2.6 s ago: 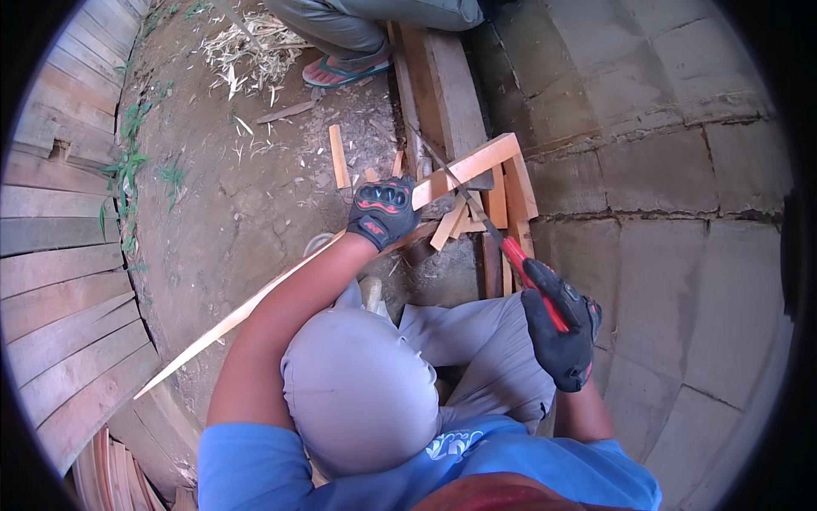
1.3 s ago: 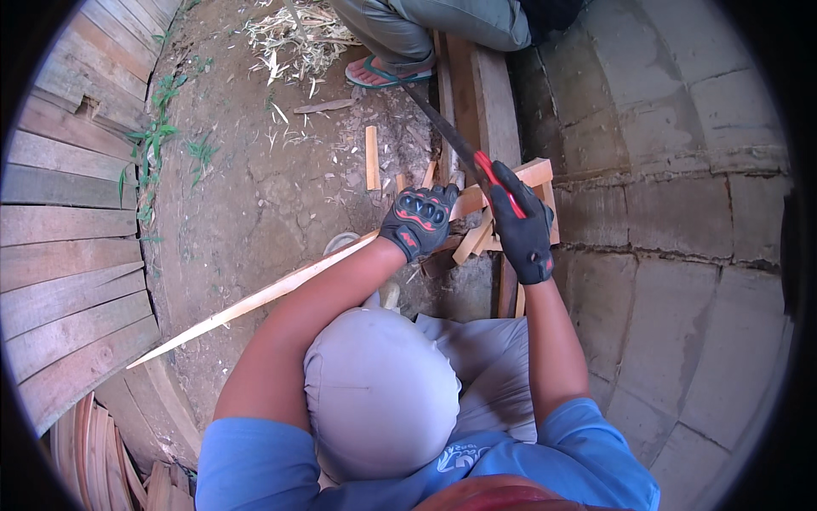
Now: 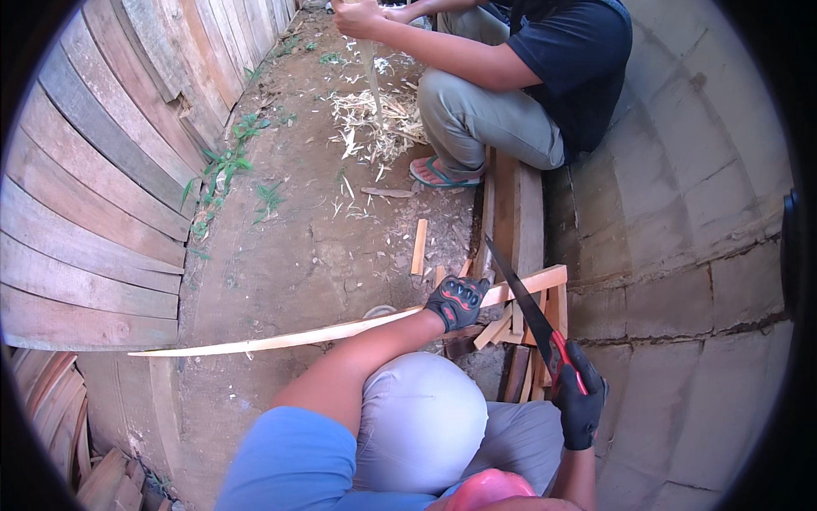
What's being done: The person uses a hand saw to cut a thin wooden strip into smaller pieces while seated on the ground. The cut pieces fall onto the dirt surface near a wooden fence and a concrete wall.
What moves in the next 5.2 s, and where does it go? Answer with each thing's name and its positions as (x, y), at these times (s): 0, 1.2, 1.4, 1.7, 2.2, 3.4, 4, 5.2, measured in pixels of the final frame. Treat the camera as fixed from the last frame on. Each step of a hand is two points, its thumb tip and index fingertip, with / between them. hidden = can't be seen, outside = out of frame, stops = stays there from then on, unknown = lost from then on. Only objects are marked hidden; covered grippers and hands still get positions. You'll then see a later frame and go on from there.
hand saw with red handle: (534, 317) (535, 310) (536, 312) (515, 281) (537, 332) (514, 263) (545, 362) (507, 259)
long tapered wooden strip: (370, 326) (372, 324) (379, 319) (387, 313) (400, 307) (402, 308) (393, 310) (384, 318)
right hand: (568, 367)/(569, 348) (569, 344)/(570, 327) (567, 346)/(569, 329) (526, 322)/(531, 301) (545, 386)/(551, 365) (513, 297)/(517, 275) (559, 418)/(569, 394) (518, 297)/(521, 278)

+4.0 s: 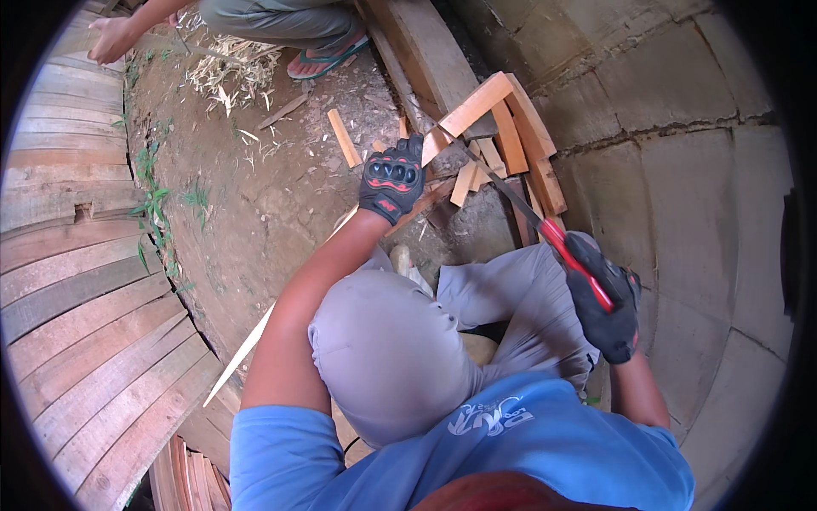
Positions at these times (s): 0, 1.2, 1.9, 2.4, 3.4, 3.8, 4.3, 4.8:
hand saw with red handle: (523, 208) (418, 103) (437, 118) (557, 232) (465, 150) (453, 132) (454, 140) (453, 133)
right hand: (572, 276)/(573, 242) (456, 138)/(449, 113) (488, 156)/(485, 131) (610, 315)/(618, 280) (517, 195)/(512, 166) (501, 170)/(496, 144) (504, 180)/(502, 152) (495, 179)/(489, 151)

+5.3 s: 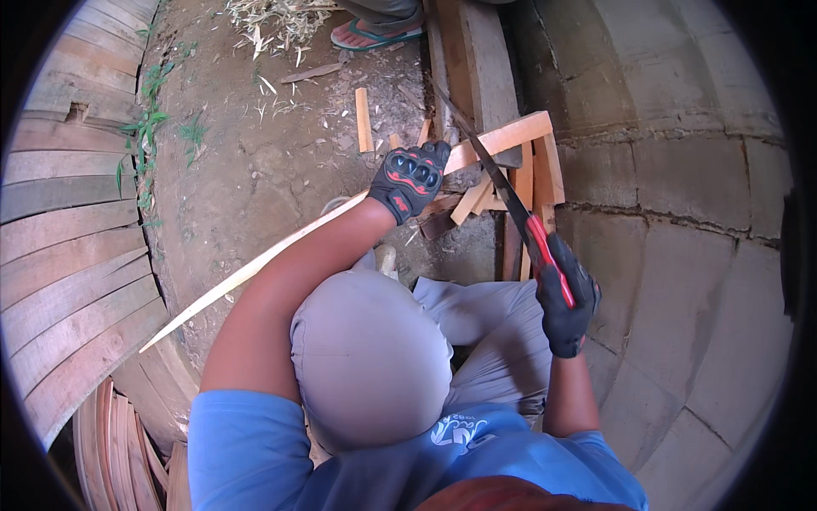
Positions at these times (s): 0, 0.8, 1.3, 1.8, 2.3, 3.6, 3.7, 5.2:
hand saw with red handle: (516, 207) (474, 151) (517, 219) (496, 170) (471, 135) (484, 149) (476, 152) (480, 138)
long tapered wooden strip: (338, 212) (341, 214) (335, 213) (337, 211) (339, 212) (318, 308) stops
left hand: (433, 177)/(437, 153) (451, 176)/(440, 162) (450, 178)/(436, 159) (448, 179)/(435, 161) (439, 165)/(441, 158) (334, 174)/(294, 131) (309, 213)/(259, 156) (391, 216)/(352, 168)
right hand: (548, 267)/(552, 242) (509, 203)/(514, 175) (547, 291)/(555, 263) (539, 218)/(543, 187) (517, 173)/(517, 149) (512, 187)/(512, 163) (504, 203)/(507, 178) (511, 173)/(514, 137)

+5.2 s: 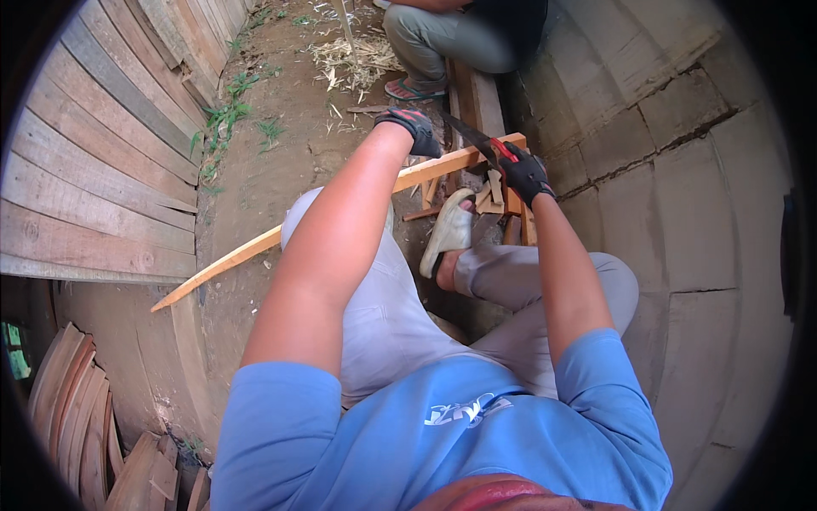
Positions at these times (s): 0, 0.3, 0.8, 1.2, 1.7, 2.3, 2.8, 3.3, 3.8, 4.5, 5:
hand saw with red handle: (483, 143) (485, 144) (480, 143) (475, 142) (478, 145) (477, 150) (500, 126) (618, 194) (663, 314) (668, 291) (672, 287)
long tapered wooden strip: (398, 181) (398, 181) (398, 181) (398, 181) (398, 181) (363, 199) (335, 190) (365, 221) (309, 166) (256, 183) (295, 203)
left hand: (438, 156)/(415, 138) (454, 160)/(428, 142) (430, 163)/(402, 151) (447, 158)/(418, 144) (448, 162)/(423, 145) (426, 175)/(418, 162) (410, 155)/(403, 144) (437, 154)/(434, 130) (348, 125)/(335, 95) (317, 151)/(284, 106) (351, 165)/(329, 117)
right hand: (501, 161)/(503, 145) (501, 164)/(502, 147) (487, 163)/(489, 149) (482, 166)/(490, 152) (486, 172)/(493, 156) (484, 182)/(490, 168) (506, 164)/(514, 145) (595, 255)/(615, 226) (646, 372)/(667, 359) (666, 346)/(674, 334) (671, 344)/(678, 332)

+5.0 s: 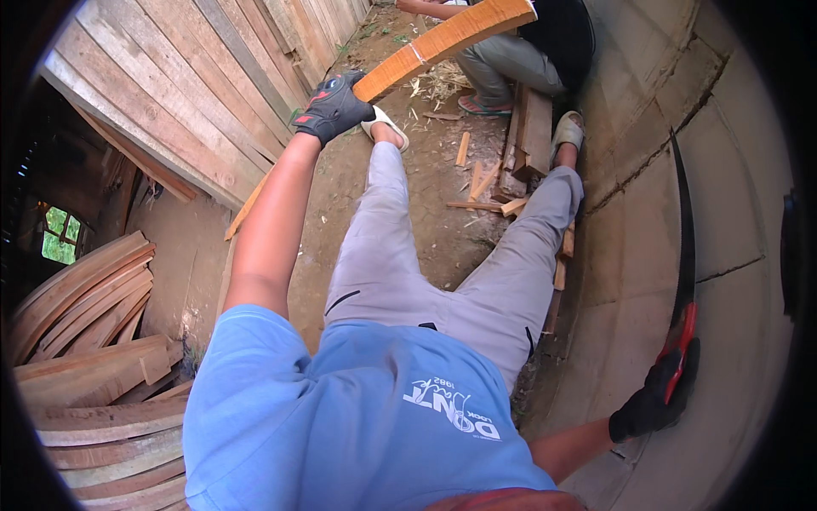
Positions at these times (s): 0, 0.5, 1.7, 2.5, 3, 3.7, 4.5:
hand saw with red handle: (686, 275) (686, 276) (657, 255) (618, 249) (606, 238) (593, 221) (490, 197)
long tapered wooden strip: (325, 118) (333, 162) (337, 203) (340, 209) (357, 186) (416, 188) (379, 210)
left hand: (371, 110)/(366, 82) (405, 155)/(405, 133) (394, 198)/(390, 193) (400, 206)/(397, 198) (412, 179)/(412, 171) (484, 193)/(485, 174) (437, 205)/(435, 192)
right hand: (682, 352)/(694, 342) (685, 356)/(699, 345) (670, 336)/(688, 323) (633, 304)/(655, 292) (630, 301)/(645, 288) (589, 291)/(614, 269) (494, 246)/(503, 219)

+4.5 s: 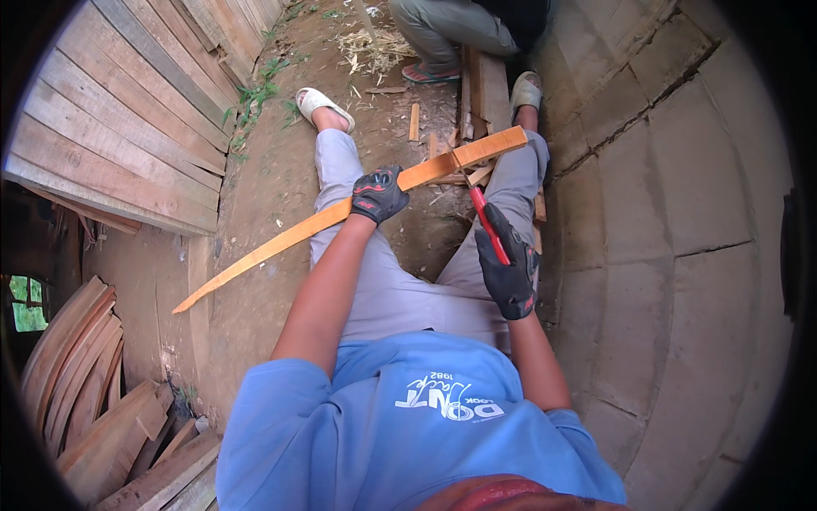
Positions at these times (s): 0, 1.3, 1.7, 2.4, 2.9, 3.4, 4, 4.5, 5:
hand saw with red handle: (470, 185) (477, 209) (475, 213) (471, 222) (477, 224) (505, 203) (468, 212) (470, 209) (478, 211)
long tapered wooden strip: (342, 211) (338, 210) (330, 214) (326, 215) (336, 213) (371, 214) (324, 214) stops
left hand: (403, 193)/(398, 178) (404, 196)/(399, 184) (414, 206)/(400, 186) (411, 207)/(396, 185) (409, 205)/(395, 187) (437, 190)/(419, 169) (406, 197)/(387, 180) (399, 198)/(372, 191) (402, 198)/(374, 189)
right hand: (481, 237)/(487, 208) (496, 266)/(503, 240) (495, 270)/(503, 244) (483, 271)/(489, 242) (486, 281)/(492, 251) (515, 271)/(524, 241) (483, 273)/(492, 245) (487, 272)/(498, 243) (492, 274)/(503, 245)

